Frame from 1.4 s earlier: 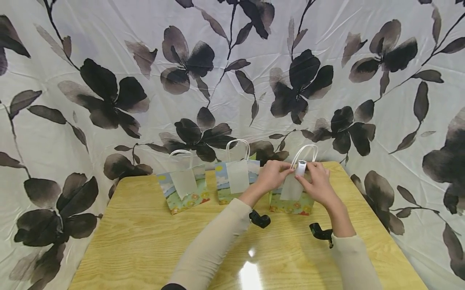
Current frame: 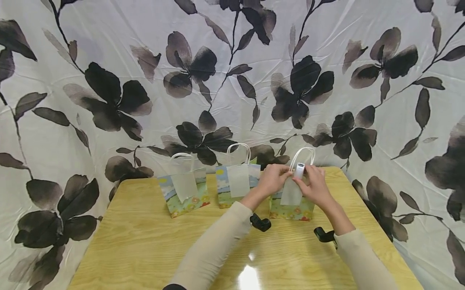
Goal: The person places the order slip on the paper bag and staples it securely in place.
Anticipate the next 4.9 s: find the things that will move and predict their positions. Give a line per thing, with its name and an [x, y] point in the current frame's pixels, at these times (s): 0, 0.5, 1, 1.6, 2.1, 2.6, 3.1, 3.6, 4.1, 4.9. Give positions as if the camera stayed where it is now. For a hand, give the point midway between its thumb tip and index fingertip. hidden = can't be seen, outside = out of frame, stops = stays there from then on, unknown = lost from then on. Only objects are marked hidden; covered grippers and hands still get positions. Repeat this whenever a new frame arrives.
small white stapler: [299, 172] [298, 171] [296, 171] [297, 172] [305, 172] [322, 184] [323, 201] [311, 209] [317, 218] [338, 223]
left hand: [286, 171] [285, 172] [284, 172] [283, 170] [282, 170] [285, 169] [287, 173] [286, 167] [280, 164] [221, 235]
right hand: [289, 175] [288, 175] [285, 175] [286, 174] [292, 172] [307, 179] [308, 196] [299, 207] [306, 214] [328, 220]

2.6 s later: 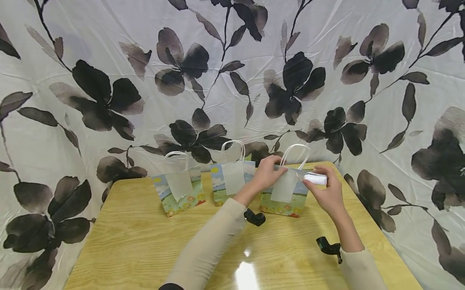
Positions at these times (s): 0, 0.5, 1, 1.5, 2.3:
small white stapler: [315, 179] [317, 195] [305, 204] [311, 212] [332, 216]
left hand: [279, 166] [281, 169] [280, 163] [274, 160] [217, 232]
right hand: [301, 174] [302, 191] [293, 202] [300, 209] [321, 214]

